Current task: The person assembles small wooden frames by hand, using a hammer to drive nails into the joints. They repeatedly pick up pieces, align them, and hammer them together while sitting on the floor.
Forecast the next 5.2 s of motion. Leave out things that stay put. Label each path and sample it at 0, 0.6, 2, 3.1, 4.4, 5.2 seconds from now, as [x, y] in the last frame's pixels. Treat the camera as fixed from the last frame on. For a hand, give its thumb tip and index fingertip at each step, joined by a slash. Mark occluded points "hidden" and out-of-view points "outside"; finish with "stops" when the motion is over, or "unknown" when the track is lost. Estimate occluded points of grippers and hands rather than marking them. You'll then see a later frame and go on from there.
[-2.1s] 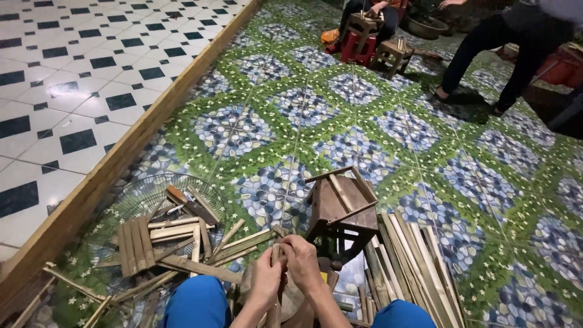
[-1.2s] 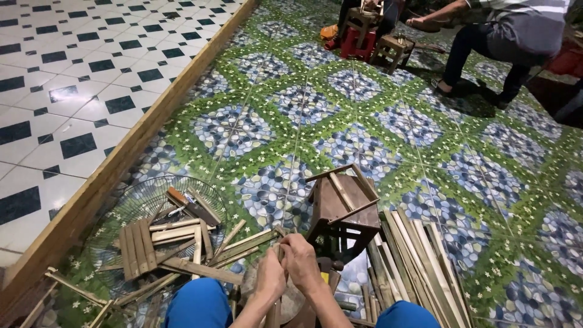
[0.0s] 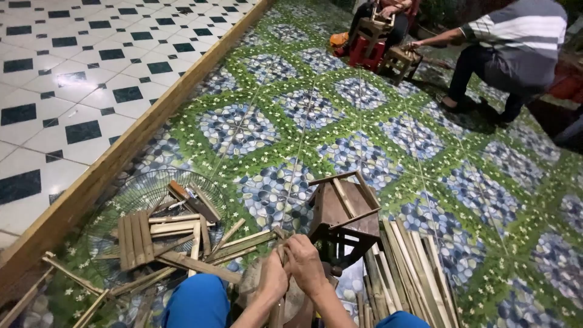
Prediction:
small bamboo slat frame: [280, 286] [276, 285] [283, 281] [284, 283] [273, 284] [246, 276]
claw hammer with yellow handle: [321, 290] [321, 290] [321, 290] [325, 257] [327, 277] [289, 293]
left hand: [287, 257]/[289, 257] [305, 277]/[292, 264] [292, 266]/[283, 258] [289, 265]/[287, 264] [281, 261]/[275, 251] [245, 251]/[224, 247]
right hand: [287, 246]/[286, 251] [292, 244]/[291, 247] [308, 255]/[308, 244] [329, 292]/[337, 273] [323, 302]/[334, 292] [289, 324]/[298, 300]

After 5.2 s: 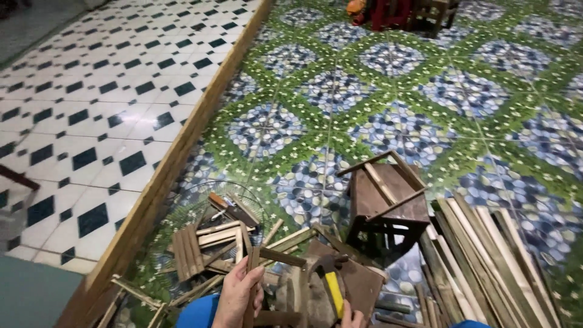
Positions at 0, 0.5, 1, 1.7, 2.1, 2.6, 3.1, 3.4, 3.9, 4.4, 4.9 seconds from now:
small bamboo slat frame: [266, 290] [273, 266] [277, 268] [298, 292] [301, 293] [301, 292] [304, 289] [306, 289] [298, 285] stops
left hand: [258, 265]/[242, 261] [228, 259]/[244, 248] [245, 261]/[250, 256] [305, 274]/[302, 256] [307, 277]/[302, 255] [306, 273]/[300, 259] [310, 272]/[312, 257] [310, 274]/[303, 258] [301, 279]/[301, 273] [312, 270]/[315, 268] [312, 265]/[315, 262]

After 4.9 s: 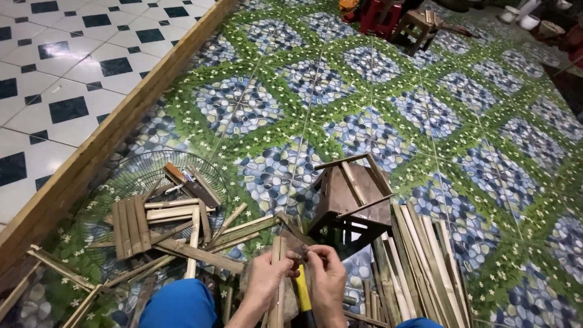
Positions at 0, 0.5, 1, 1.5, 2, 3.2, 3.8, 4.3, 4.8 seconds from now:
claw hammer with yellow handle: [302, 288] [302, 288] [302, 288] [302, 288] [302, 288] [305, 280] [323, 271] [337, 274] [337, 276]
left hand: [293, 260]/[295, 258] [296, 261]/[297, 260] [294, 261]/[294, 258] [293, 262]/[294, 261] [293, 260]/[296, 253] [295, 255]/[295, 255] [296, 255]/[294, 255] [294, 253]/[288, 247] [298, 253]/[296, 252]
right hand: [311, 254]/[307, 251] [301, 261]/[300, 259] [306, 255]/[302, 253] [304, 255]/[302, 253] [302, 256]/[300, 254] [318, 310]/[315, 290] [318, 300]/[324, 283] [339, 302]/[348, 279] [340, 307]/[349, 283]

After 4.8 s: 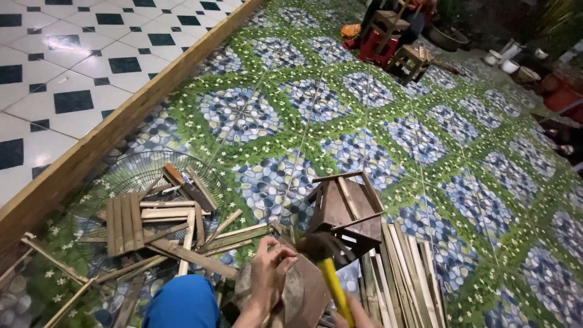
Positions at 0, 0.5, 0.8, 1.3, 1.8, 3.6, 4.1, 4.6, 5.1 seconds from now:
claw hammer with yellow handle: [332, 281] [331, 281] [327, 283] [314, 291] [303, 297] [331, 278] [328, 275] [337, 279] [314, 294]

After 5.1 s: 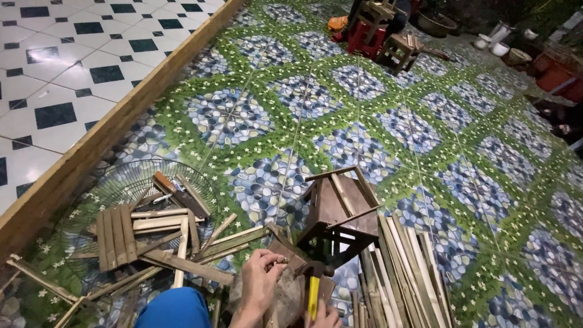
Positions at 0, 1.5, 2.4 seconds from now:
small bamboo slat frame: [271, 302] [281, 290] [281, 292]
claw hammer with yellow handle: [313, 294] [313, 282] [313, 282]
right hand: [307, 315]/[321, 300] [285, 292]/[287, 285] [290, 283]/[292, 271]

